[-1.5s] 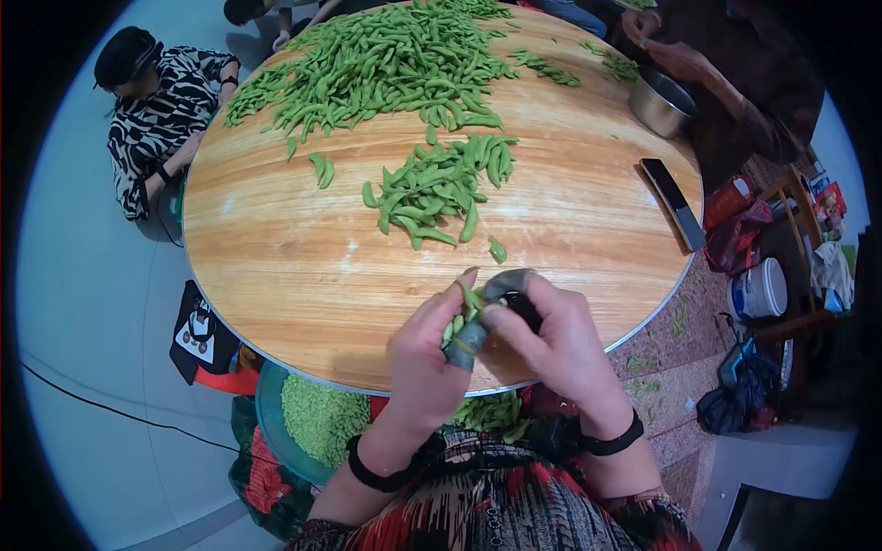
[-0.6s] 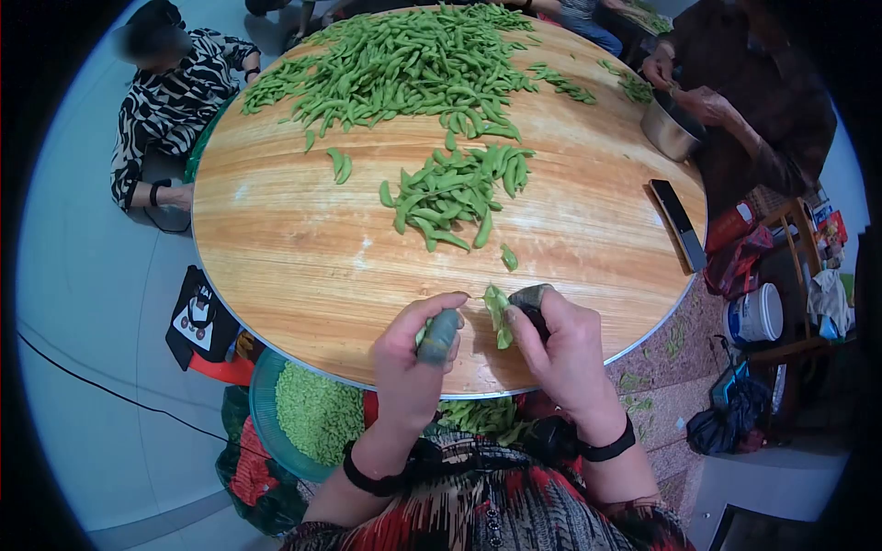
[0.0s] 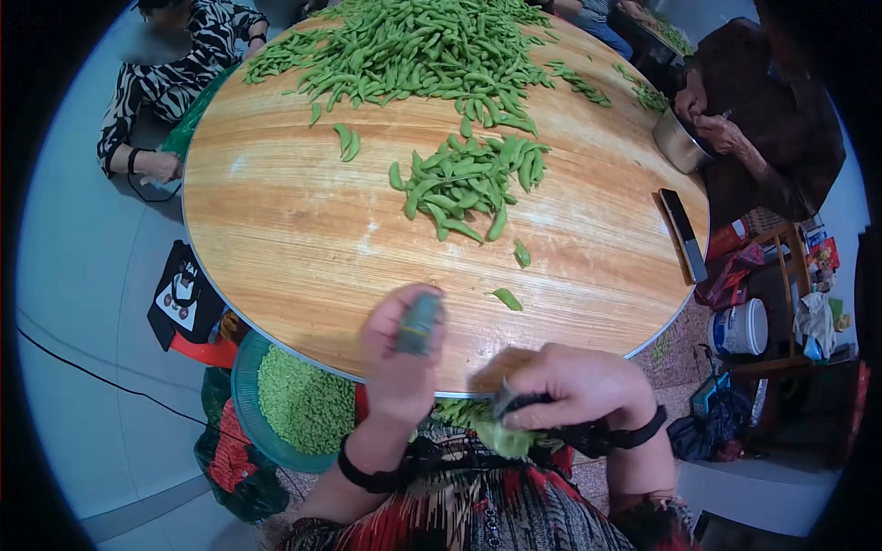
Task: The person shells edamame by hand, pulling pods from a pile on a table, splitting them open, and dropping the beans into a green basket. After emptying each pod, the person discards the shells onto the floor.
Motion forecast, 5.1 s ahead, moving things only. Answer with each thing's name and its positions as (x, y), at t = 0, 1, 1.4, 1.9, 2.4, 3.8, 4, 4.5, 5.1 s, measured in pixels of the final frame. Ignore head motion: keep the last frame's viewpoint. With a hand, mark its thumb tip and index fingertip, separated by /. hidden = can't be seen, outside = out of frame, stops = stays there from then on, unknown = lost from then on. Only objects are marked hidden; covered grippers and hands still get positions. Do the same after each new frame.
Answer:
short green edamame pod: (521, 253) (489, 321) (496, 343) (490, 303) (527, 379) hidden hidden hidden hidden
left hand: (445, 321)/(451, 307) (488, 313)/(487, 295) (494, 354)/(502, 334) (495, 337)/(494, 295) (496, 392)/(508, 362) (477, 327)/(484, 299) (477, 321)/(484, 313) (497, 341)/(491, 330) (461, 320)/(487, 301)
right hand: (506, 397)/(517, 382) (519, 335)/(528, 364) (515, 340)/(515, 364) (508, 317)/(506, 325) (508, 328)/(509, 334) (510, 332)/(507, 337) (526, 339)/(519, 364) (506, 338)/(504, 353) (517, 214)/(528, 207)

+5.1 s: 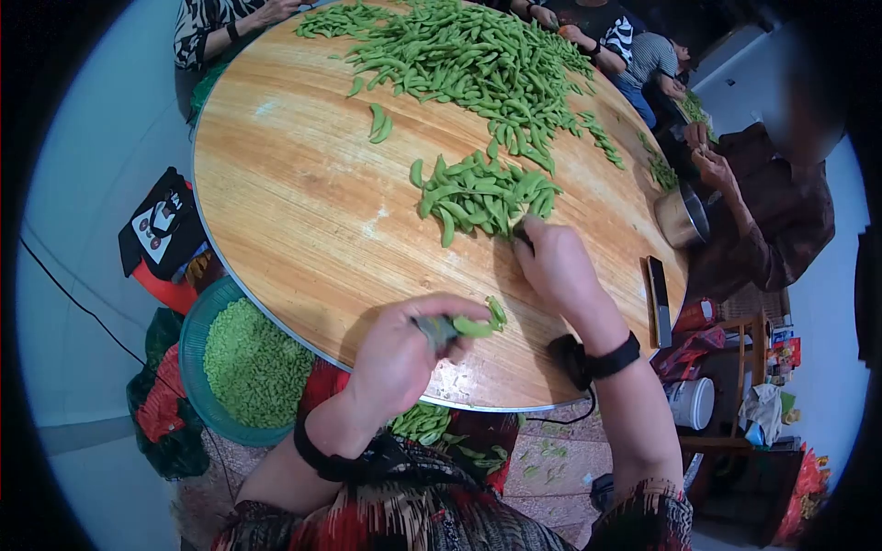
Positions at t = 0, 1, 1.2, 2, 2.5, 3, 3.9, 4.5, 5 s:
green edamame pod: hidden (476, 333) (486, 338) (494, 356) (512, 316) hidden hidden hidden hidden
green edamame pod: hidden (481, 250) (481, 250) (481, 250) (481, 250) (491, 249) (493, 358) (478, 365) hidden
left hand: (455, 325)/(483, 313) (485, 357)/(488, 344) (484, 362)/(492, 343) (474, 379)/(509, 343) (463, 358)/(466, 345) (497, 414)/(517, 394) (482, 364)/(491, 347) (460, 362)/(493, 350) (483, 357)/(497, 304)
right hand: (523, 242)/(534, 239) (496, 366)/(486, 376) (508, 358)/(497, 366) (504, 337)/(506, 346) (529, 295)/(525, 306) (490, 263)/(508, 259) (514, 363)/(505, 380) (514, 202)/(525, 201) (521, 307)/(518, 321)

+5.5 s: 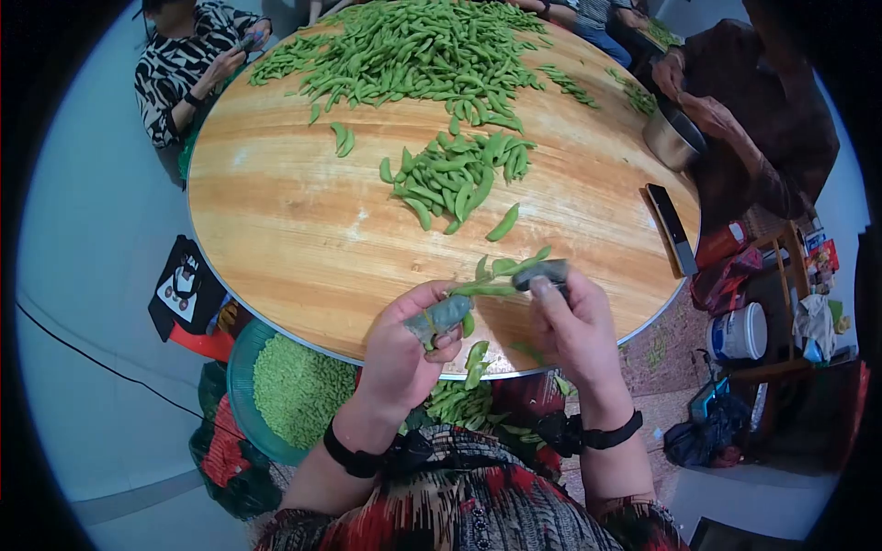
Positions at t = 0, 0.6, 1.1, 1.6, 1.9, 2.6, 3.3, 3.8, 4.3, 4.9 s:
edamame stem with several pods: (496, 278) (519, 267) (477, 292) (479, 294) (479, 295) (422, 301) (420, 290) (404, 294) (452, 276) (455, 268)
left hand: (446, 304)/(462, 289) (459, 297)/(459, 283) (478, 305)/(481, 305) (489, 313)/(474, 311) (476, 319)/(474, 309) (410, 280)/(430, 316) (435, 346)/(448, 307) (439, 335)/(438, 317) (467, 329)/(469, 289) (468, 323)/(459, 291)
right hand: (534, 282)/(525, 287) (533, 285)/(539, 290) (510, 330)/(508, 352) (503, 319)/(501, 332) (493, 323)/(490, 337) (467, 321)/(468, 304) (471, 333)/(458, 354) (471, 338)/(463, 362) (491, 315)/(480, 332) (480, 303)/(477, 313)

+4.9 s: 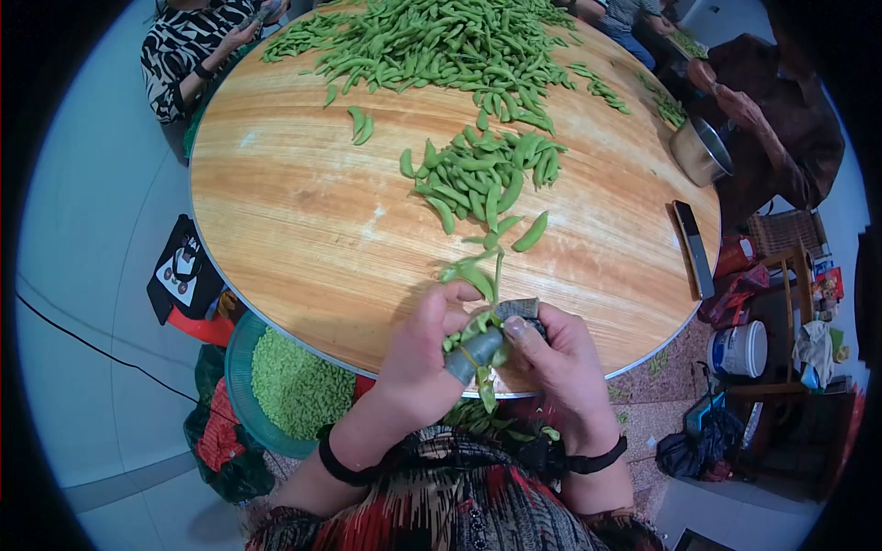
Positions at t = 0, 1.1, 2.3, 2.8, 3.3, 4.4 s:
edamame stem with several pods: (482, 282) (538, 319) (470, 310) (479, 309) (475, 309) (558, 381)
left hand: (493, 343)/(483, 307) (463, 340)/(475, 333) (473, 334)/(482, 317) (490, 344)/(499, 323) (483, 344)/(488, 297) (454, 345)/(451, 335)
right hand: (507, 324)/(502, 332) (553, 322)/(549, 331) (508, 343)/(491, 354) (519, 336)/(510, 353) (498, 338)/(499, 322) (573, 368)/(557, 363)

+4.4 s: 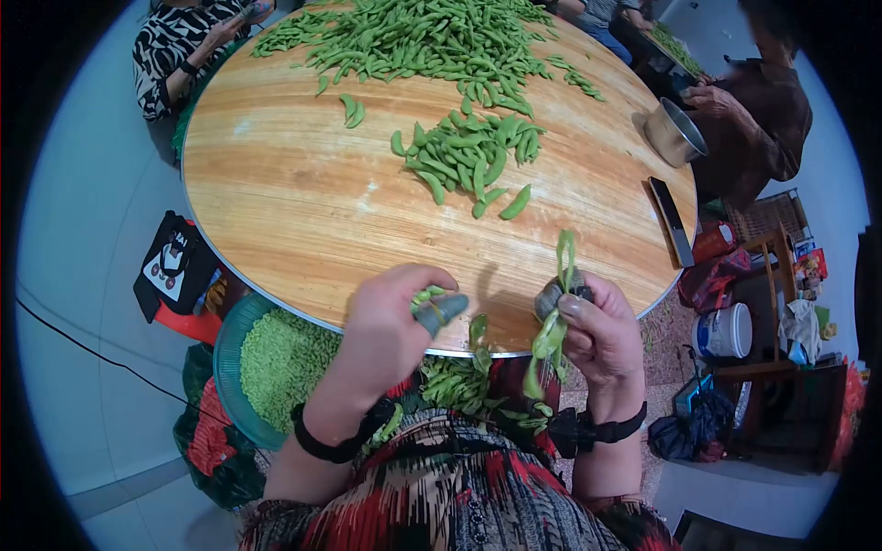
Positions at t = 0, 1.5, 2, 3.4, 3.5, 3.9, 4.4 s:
long green edamame pod: (517, 204) (479, 269) (485, 288) (503, 289) (491, 273) (522, 442) hidden
green edamame pod: (488, 201) (488, 201) (488, 201) (488, 201) (488, 201) (488, 201) (477, 243)
left hand: (450, 302)/(447, 292) (483, 256)/(478, 259) (485, 258)/(482, 270) (494, 298)/(508, 262) (481, 282)/(483, 260) (435, 257)/(433, 244) (478, 265)/(487, 242)
right hand: (567, 308)/(551, 307) (521, 282)/(514, 310) (505, 292)/(491, 307) (505, 259)/(493, 250) (498, 249)/(487, 240) (486, 275)/(508, 268) (501, 265)/(505, 276)

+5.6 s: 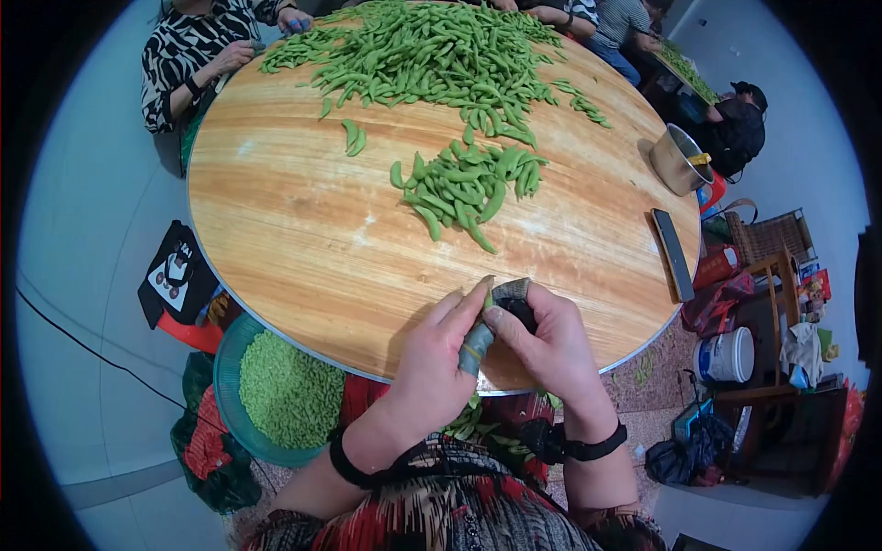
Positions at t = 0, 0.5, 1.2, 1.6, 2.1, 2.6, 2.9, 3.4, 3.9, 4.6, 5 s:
green edamame pod: (481, 238) (481, 238) (481, 238) (481, 238) (481, 238) (460, 267) (458, 305) (472, 333) (466, 335) (473, 318) (469, 310)
left hand: (470, 334)/(492, 282) (478, 331)/(485, 275) (461, 315)/(471, 285) (457, 311)/(460, 293) (447, 309)/(448, 287) (441, 312)/(459, 279) (459, 320)/(457, 301) (463, 329)/(460, 322) (474, 329)/(470, 333) (464, 326)/(466, 288) (450, 317)/(454, 297)
right hand: (491, 313)/(493, 310) (498, 311)/(497, 307) (490, 281)/(486, 289) (489, 274)/(483, 283) (493, 275)/(486, 279) (485, 285)/(500, 277) (504, 304)/(497, 322) (497, 344)/(489, 370) (487, 356)/(487, 378) (488, 321)/(489, 320) (480, 320)/(487, 312)

